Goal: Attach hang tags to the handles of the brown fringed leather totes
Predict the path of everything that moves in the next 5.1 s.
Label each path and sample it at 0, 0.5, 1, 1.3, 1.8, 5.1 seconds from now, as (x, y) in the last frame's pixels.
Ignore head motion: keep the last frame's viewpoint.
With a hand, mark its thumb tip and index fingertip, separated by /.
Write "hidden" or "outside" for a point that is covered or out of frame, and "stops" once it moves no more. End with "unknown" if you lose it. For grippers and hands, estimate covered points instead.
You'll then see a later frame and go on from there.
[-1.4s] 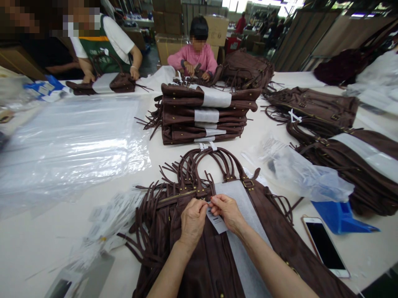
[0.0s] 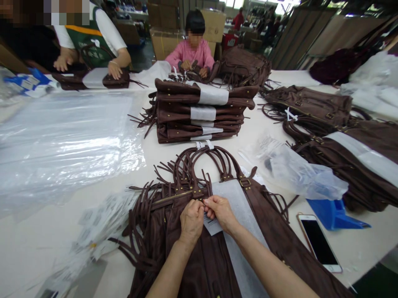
grey hang tag: (213, 224) (212, 223) (213, 224) (210, 225) (201, 232) hidden
white barcode tag: hidden hidden hidden hidden (248, 232) (287, 224)
left hand: (200, 207)/(204, 211) (200, 207)/(203, 211) (200, 207)/(204, 213) (197, 214)/(204, 207) (188, 218)/(192, 205) unknown
right hand: (204, 199)/(207, 207) (204, 201)/(207, 207) (203, 201)/(206, 208) (208, 216)/(206, 208) (205, 246)/(200, 243) (291, 183)/(284, 182)

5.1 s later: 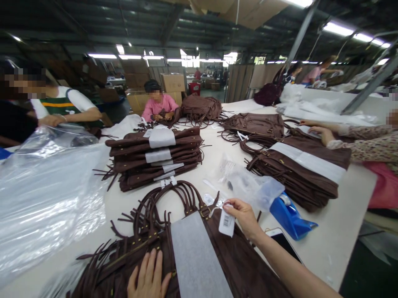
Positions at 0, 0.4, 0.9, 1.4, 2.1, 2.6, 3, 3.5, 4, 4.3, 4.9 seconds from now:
white barcode tag: (228, 253) (210, 295) outside outside (173, 279) (185, 284) (179, 283) (172, 287) (166, 289) stops
right hand: (225, 207)/(225, 207) (193, 261)/(195, 258) (194, 287)/(193, 281) outside (166, 288)/(163, 277) (161, 248)/(164, 258) (160, 242)/(162, 249) (158, 244)/(158, 252) (157, 241)/(157, 249) stops

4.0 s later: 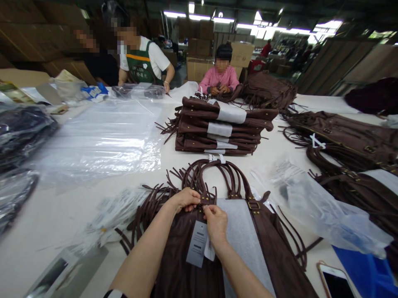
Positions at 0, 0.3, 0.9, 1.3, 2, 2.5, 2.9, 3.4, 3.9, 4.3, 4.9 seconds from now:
white barcode tag: (210, 249) (208, 249) (208, 250) (207, 249) (207, 250) (210, 250) (208, 243) (212, 238) (211, 236) (209, 231) (211, 230)
left hand: (203, 199)/(200, 204) (203, 203)/(201, 207) (202, 205)/(202, 206) (205, 202)/(201, 206) (203, 204)/(201, 206) (204, 202)/(197, 205) (193, 200)/(194, 202) (191, 198)/(192, 199) (190, 199)/(191, 199) (191, 197)/(192, 197) (195, 202)/(196, 203)
right hand: (206, 206)/(203, 211) (205, 205)/(204, 212) (205, 205)/(204, 213) (205, 206)/(204, 212) (206, 206)/(205, 213) (204, 213)/(203, 214) (204, 215)/(204, 214) (202, 212)/(206, 211) (197, 203)/(194, 201) (200, 201)/(196, 204) (199, 201)/(198, 205)

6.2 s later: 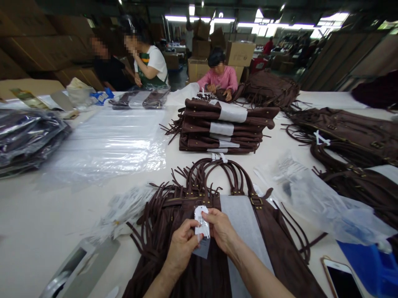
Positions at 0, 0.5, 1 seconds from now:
white barcode tag: (201, 222) (199, 213) (197, 200)
left hand: (203, 234)/(199, 228) (199, 222)/(196, 218) (206, 224)/(200, 210)
right hand: (201, 214)/(204, 215) (200, 215)/(203, 215) (198, 200)/(201, 202)

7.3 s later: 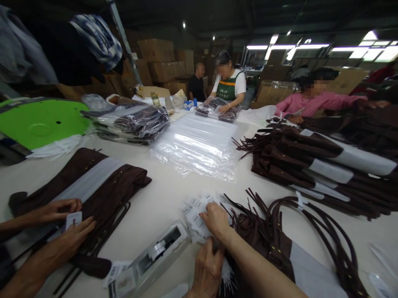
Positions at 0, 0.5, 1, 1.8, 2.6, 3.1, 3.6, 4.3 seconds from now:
grey hang tag: hidden (204, 201) (215, 182) (321, 265) outside outside outside outside
left hand: (213, 254)/(223, 241) (213, 252)/(221, 241) (219, 257)/(226, 250) outside (277, 253)/(277, 251) (277, 259)/(285, 256) (273, 257)/(273, 262) (273, 265)/(272, 270)
right hand: (204, 214)/(206, 211) (207, 201)/(207, 207) (223, 181)/(221, 186) (359, 287)/(341, 283) outside outside outside/(305, 288) outside

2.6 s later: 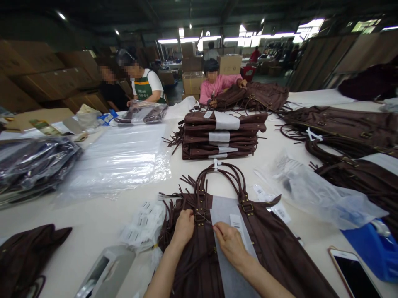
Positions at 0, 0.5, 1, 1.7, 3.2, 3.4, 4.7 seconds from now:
grey hang tag: (236, 225) (239, 232) (237, 223) (228, 225) (207, 225) stops
left hand: (192, 216)/(196, 214) (194, 220)/(201, 213) (191, 220)/(194, 223) (190, 227)/(192, 230) (205, 230)/(209, 234) stops
right hand: (218, 228)/(215, 234) (217, 228)/(215, 235) (213, 235)/(208, 226) (226, 238)/(220, 232) (210, 229)/(210, 232) (208, 228)/(208, 230) (209, 224)/(210, 229)

